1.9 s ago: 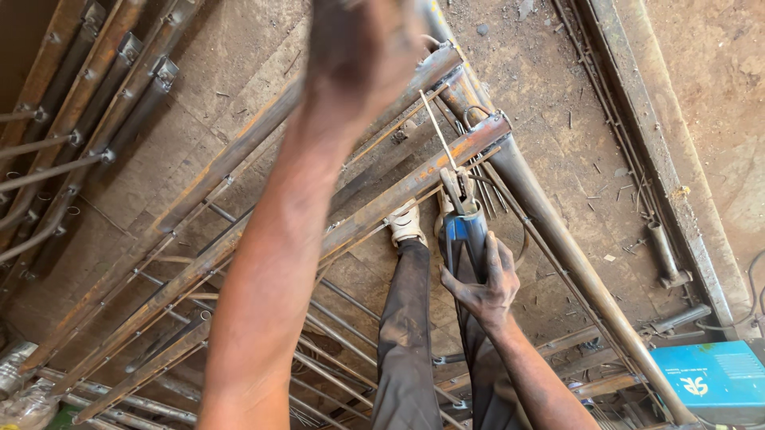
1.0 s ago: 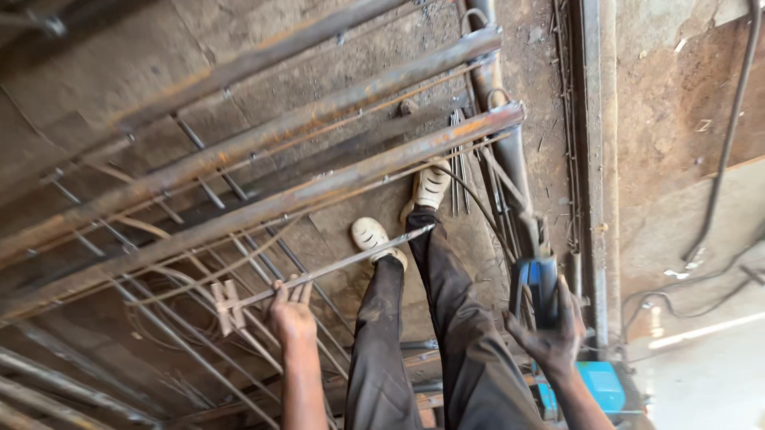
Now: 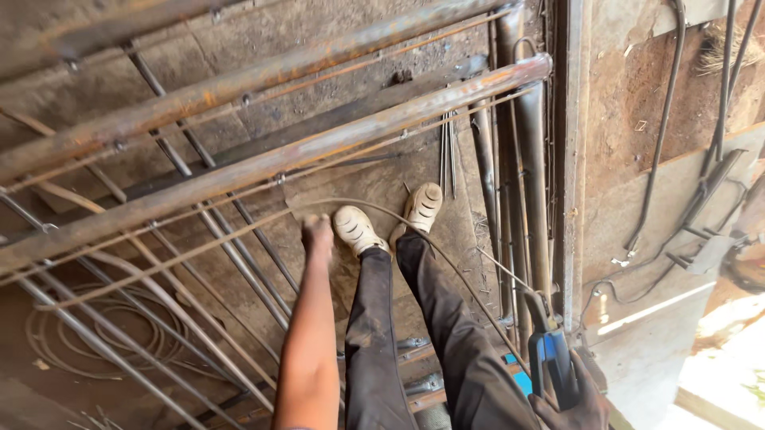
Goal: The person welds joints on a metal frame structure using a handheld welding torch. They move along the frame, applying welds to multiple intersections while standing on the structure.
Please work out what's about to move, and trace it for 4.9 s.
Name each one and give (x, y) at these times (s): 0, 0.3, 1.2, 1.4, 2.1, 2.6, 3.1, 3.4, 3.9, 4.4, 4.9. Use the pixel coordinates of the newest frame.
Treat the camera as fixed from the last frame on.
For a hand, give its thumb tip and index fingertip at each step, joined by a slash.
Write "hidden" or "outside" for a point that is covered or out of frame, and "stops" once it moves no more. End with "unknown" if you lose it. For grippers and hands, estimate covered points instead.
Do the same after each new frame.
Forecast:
blue electrode holder with welding rod: (550, 352) (564, 327) (602, 295) (605, 285) (612, 175) (593, 92) (576, 82) (574, 80) (571, 82) (570, 80) (577, 79)
left hand: (323, 198)/(316, 201) (348, 193)/(332, 184) (448, 43)/(438, 13) (446, 34)/(433, 8) (440, 12)/(421, 3) (433, 22)/(417, 5) (431, 25)/(414, 7) (429, 25)/(412, 5) (426, 23)/(413, 5) (423, 29)/(413, 10) (419, 33)/(413, 9)
right hand: (524, 385)/(573, 338) (545, 364)/(580, 315) (590, 342)/(596, 291) (586, 330)/(605, 281) (581, 231)/(636, 176) (565, 161)/(623, 100) (545, 152)/(604, 90) (544, 150)/(602, 87) (537, 152)/(597, 89) (537, 152)/(598, 86) (542, 149)/(604, 86)

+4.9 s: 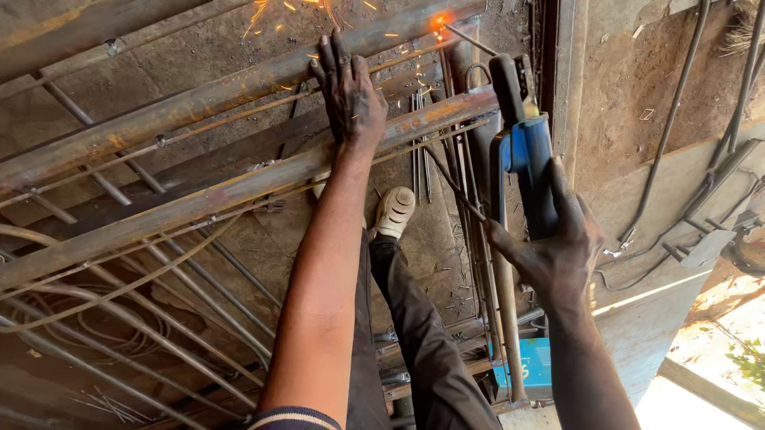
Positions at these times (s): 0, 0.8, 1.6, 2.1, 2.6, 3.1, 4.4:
blue electrode holder with welding rod: (527, 148) (508, 151) (495, 155) (485, 158) (471, 157) (379, 167) (347, 180)
left hand: (366, 65)/(356, 38) (373, 69)/(348, 49) (370, 71)/(345, 56) (363, 73)/(338, 57) (352, 76)/(329, 60) (279, 88)/(252, 70) (216, 83)/(184, 57)
right hand: (484, 225)/(558, 158) (472, 227)/(537, 160) (458, 230)/(525, 164) (449, 231)/(513, 165) (438, 230)/(502, 163) (354, 244)/(410, 175) (317, 258)/(376, 194)

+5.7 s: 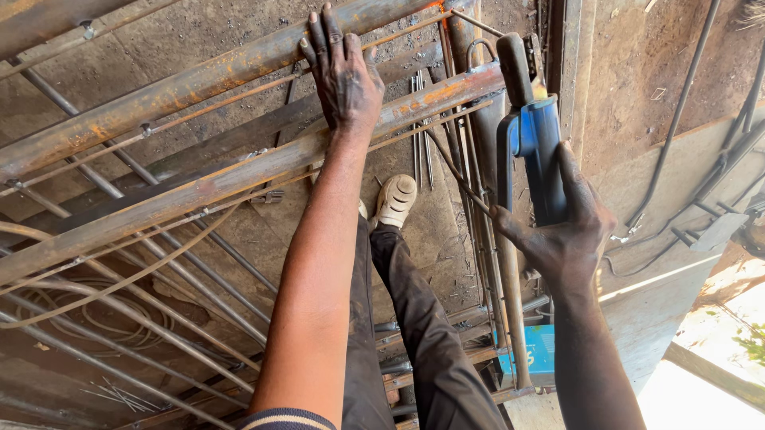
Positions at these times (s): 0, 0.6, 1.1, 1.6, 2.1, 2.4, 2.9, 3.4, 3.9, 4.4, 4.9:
blue electrode holder with welding rod: (535, 131) (589, 110) (618, 94) (627, 83) (635, 78) (644, 69) (647, 66) (671, 49) (678, 41) (707, 18) outside
left hand: (367, 34)/(346, 10) (411, 13)/(384, 0) outside outside outside outside outside outside outside outside outside
right hand: (488, 213)/(566, 148) (539, 198)/(622, 122) (559, 189)/(650, 109) (567, 182)/(663, 97) (574, 180)/(671, 94) (582, 175)/(682, 86) (585, 174)/(687, 83) (601, 166)/(716, 66) (606, 162)/(721, 61) (626, 148)/(751, 40) (665, 133)/outside

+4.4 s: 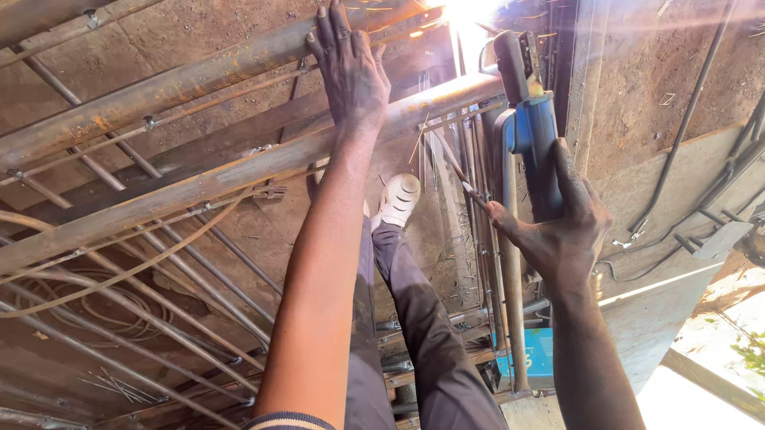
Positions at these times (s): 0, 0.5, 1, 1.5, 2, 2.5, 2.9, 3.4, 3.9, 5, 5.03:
blue electrode holder with welding rod: (533, 125) (558, 116) outside hidden hidden hidden hidden hidden hidden hidden hidden
left hand: (381, 30)/(359, 13) outside outside outside unknown
right hand: (488, 207)/(562, 141) (507, 200)/(590, 134) (566, 101)/(725, 10) unknown

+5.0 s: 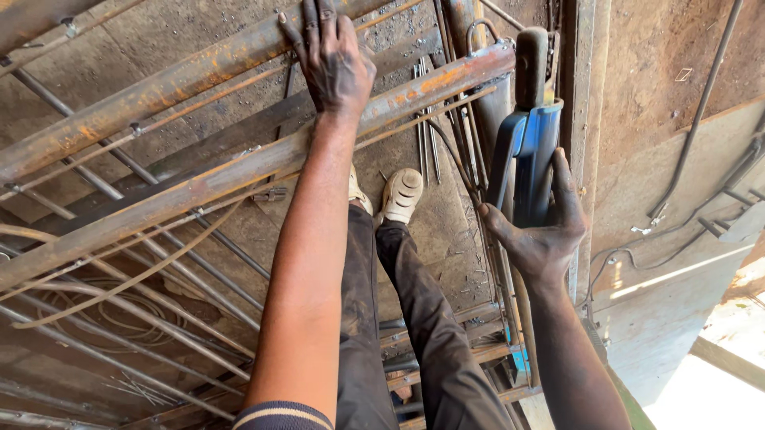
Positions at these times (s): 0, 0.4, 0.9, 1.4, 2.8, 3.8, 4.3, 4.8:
blue electrode holder with welding rod: (533, 135) (523, 128) (535, 116) (534, 130) (561, 148) (543, 172) (542, 179) (542, 178)
left hand: (349, 29)/(342, 5) (361, 8)/outside (375, 3)/outside (374, 35)/(349, 30) (380, 23)/(349, 17) (405, 48)/(378, 36) (404, 54)/(371, 38) (402, 58)/(374, 52)
right hand: (483, 207)/(559, 151) (476, 203)/(554, 145) (487, 198)/(567, 133) (487, 210)/(564, 146) (510, 225)/(585, 165) (505, 230)/(572, 190) (502, 241)/(572, 196) (500, 242)/(569, 196)

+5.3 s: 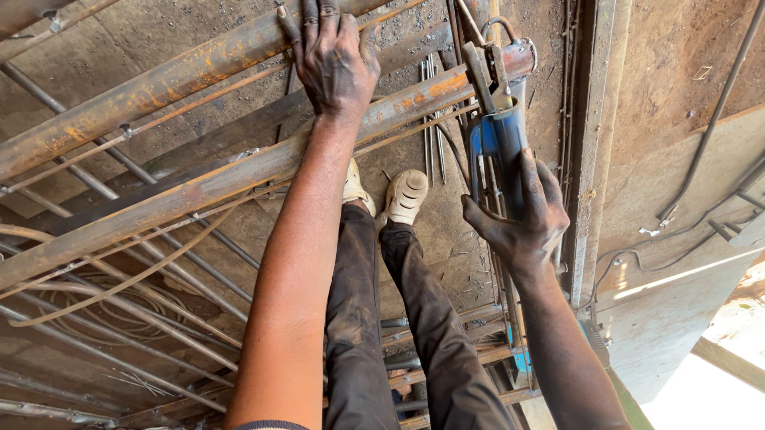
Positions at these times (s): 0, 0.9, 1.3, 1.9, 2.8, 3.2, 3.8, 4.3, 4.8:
blue electrode holder with welding rod: (503, 134) (503, 138) (500, 133) (502, 137) (499, 135) (501, 135) (546, 214) (524, 277) (511, 229)
left hand: (374, 16)/(348, 9) (373, 15)/(351, 13) (369, 22)/(351, 11) (358, 25)/(350, 19) (360, 20)/(343, 11) (367, 7)/(340, 7) (349, 85)/(337, 76) (319, 246)/(308, 244) (289, 143)/(257, 126)
right hand: (468, 199)/(529, 149) (469, 204)/(530, 155) (467, 198)/(528, 147) (467, 202)/(528, 154) (462, 202)/(528, 152) (463, 203)/(529, 154) (485, 260)/(573, 216) (480, 321)/(542, 268) (474, 277)/(523, 226)

